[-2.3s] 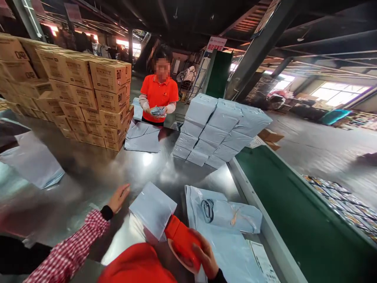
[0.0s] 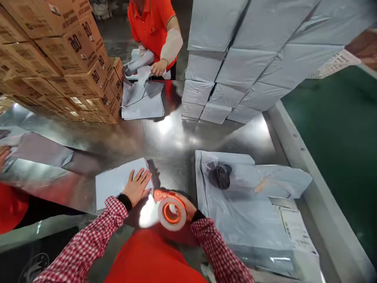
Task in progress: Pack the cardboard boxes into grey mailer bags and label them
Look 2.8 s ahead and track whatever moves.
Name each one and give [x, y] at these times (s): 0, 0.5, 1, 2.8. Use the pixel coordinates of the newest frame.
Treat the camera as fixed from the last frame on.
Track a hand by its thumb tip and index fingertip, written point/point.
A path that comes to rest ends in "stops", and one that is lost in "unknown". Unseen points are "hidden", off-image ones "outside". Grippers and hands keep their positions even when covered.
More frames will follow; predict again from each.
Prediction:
orange tape dispenser: [171, 211] [168, 170] [166, 238] [166, 202]
box in grey mailer bag: [121, 184] [136, 177] [137, 176] [132, 189]
left hand: [148, 188]/[151, 176] [143, 200]/[148, 183] [151, 198]/[152, 182] [121, 197]/[123, 183]
right hand: [170, 190]/[166, 193] [169, 157]/[167, 162] [172, 215]/[166, 213] [169, 202]/[174, 186]

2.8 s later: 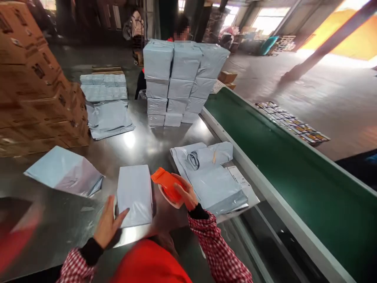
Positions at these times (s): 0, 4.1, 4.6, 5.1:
orange tape dispenser: [169, 187] [165, 167] stops
box in grey mailer bag: [135, 194] hidden [142, 182] [142, 182]

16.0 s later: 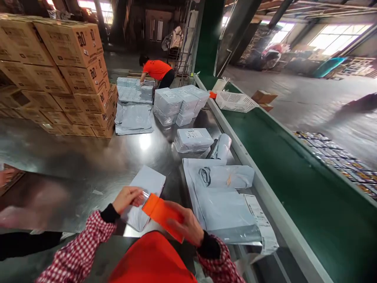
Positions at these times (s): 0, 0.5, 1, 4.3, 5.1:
orange tape dispenser: [163, 215] [169, 217] [174, 218] [174, 167] [174, 167]
white shipping label: [255, 209] [255, 209] [255, 209] [273, 212] [329, 244]
left hand: [142, 189]/[141, 197] [129, 179]/[129, 181] unknown

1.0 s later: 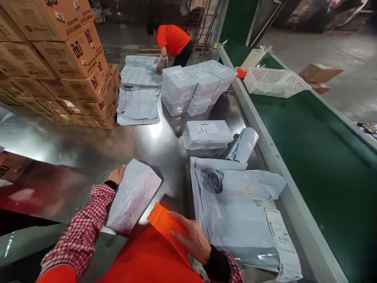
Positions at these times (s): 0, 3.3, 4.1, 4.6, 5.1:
orange tape dispenser: [171, 230] [178, 166] stops
white shipping label: [277, 226] [306, 237] outside [309, 249] [137, 184]
right hand: [168, 227]/[164, 211] [302, 261]/[294, 242] outside [298, 233]/[302, 224] [145, 177]/[143, 169]

